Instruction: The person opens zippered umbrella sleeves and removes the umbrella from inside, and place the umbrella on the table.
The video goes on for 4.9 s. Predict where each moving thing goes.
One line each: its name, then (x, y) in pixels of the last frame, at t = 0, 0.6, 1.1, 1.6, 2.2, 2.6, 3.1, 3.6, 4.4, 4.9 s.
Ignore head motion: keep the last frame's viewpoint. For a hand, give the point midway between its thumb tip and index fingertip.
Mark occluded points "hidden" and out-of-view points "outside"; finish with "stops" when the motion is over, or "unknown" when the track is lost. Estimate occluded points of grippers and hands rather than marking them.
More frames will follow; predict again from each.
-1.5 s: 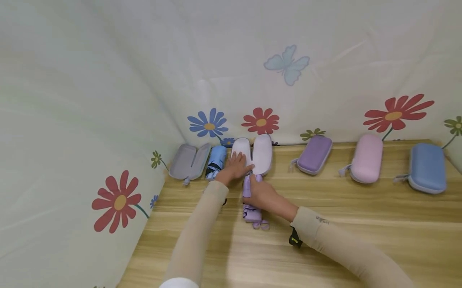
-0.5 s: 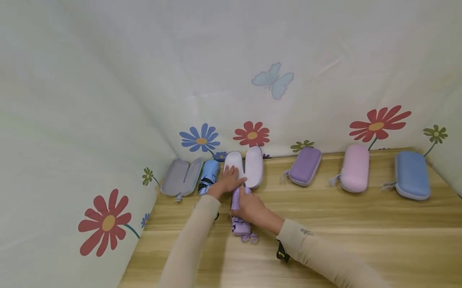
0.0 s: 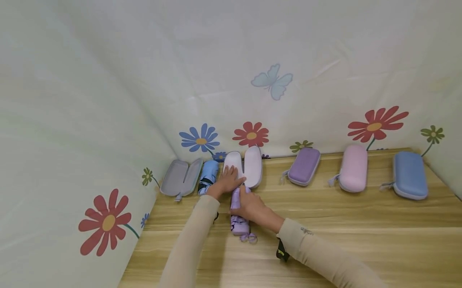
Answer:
left hand: (236, 172) (244, 166) (282, 168) (302, 164) (305, 161) (300, 164) (301, 166) (297, 167) (300, 164) (302, 161)
right hand: (231, 198) (287, 177) (316, 169) (322, 165) (321, 163) (321, 162) unknown

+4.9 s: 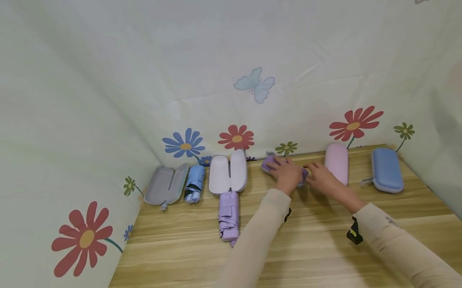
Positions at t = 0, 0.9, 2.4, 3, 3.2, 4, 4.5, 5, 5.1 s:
left hand: (287, 161) (285, 174) (282, 167) (282, 167) (282, 168) (287, 170) (277, 165) (281, 160) (282, 159)
right hand: (298, 171) (307, 166) (297, 180) (297, 176) (296, 175) (300, 170) (300, 180) (287, 190) (289, 189)

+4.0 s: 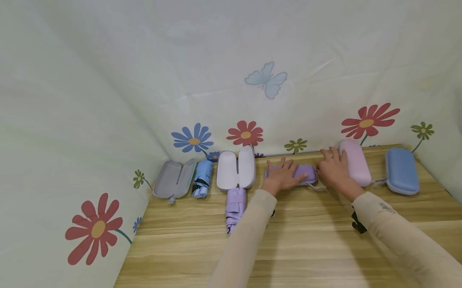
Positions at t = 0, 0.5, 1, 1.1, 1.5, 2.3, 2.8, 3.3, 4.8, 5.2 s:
left hand: (296, 168) (286, 162) (291, 158) (292, 157) unknown
right hand: (310, 169) (310, 179) (296, 189) (298, 188) (303, 185) (305, 176) (303, 171) (303, 168) (307, 174) (316, 167)

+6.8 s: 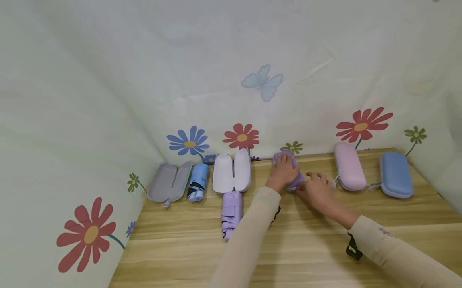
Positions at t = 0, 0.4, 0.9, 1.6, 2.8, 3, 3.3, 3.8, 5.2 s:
right hand: (292, 189) (295, 191) (300, 183) (296, 167) (295, 164) (294, 164) (297, 163) (308, 158) (307, 164)

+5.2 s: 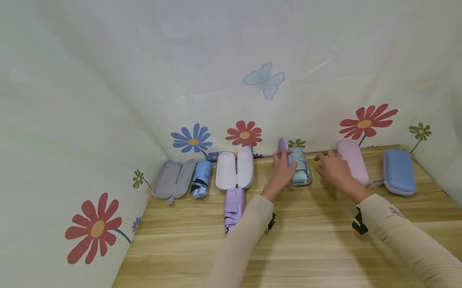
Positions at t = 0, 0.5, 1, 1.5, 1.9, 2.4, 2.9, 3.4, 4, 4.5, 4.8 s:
purple zippered umbrella case: (292, 166) (288, 169) (287, 168) (286, 168) (287, 168) (286, 168) (286, 168) (286, 168) (287, 166) (285, 166) (282, 165)
folded mint-green umbrella: (299, 166) (299, 166) (299, 166) (298, 164) (298, 164) (298, 165) (298, 164) (300, 163) (309, 200) (301, 212) (296, 208)
left hand: (288, 157) (270, 166) (278, 168) stops
right hand: (310, 162) (305, 164) (301, 164) (297, 157) (293, 157) (291, 160) (289, 159) (293, 157) (300, 193) (294, 202) (289, 199)

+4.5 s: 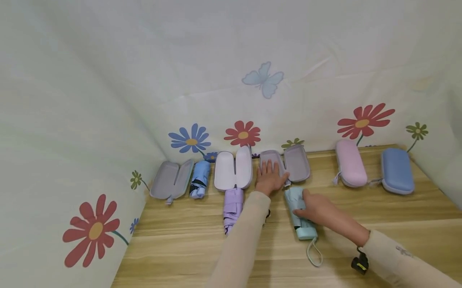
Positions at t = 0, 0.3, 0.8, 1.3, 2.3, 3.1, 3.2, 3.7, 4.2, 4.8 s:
folded mint-green umbrella: (300, 212) (295, 208) (291, 205) stops
pink zippered umbrella case: (351, 162) (351, 162) (351, 162) (351, 162) (351, 162) (351, 162) (351, 162) (352, 163) (347, 167) (335, 171)
left hand: (276, 166) (272, 166) (270, 166) (270, 165) (272, 163) (334, 176) (339, 177) (352, 175) (347, 176) (333, 170)
right hand: (293, 202) (288, 198) (283, 195) (282, 192) (296, 188) (358, 168) (359, 168) (367, 168) (365, 169) (359, 184)

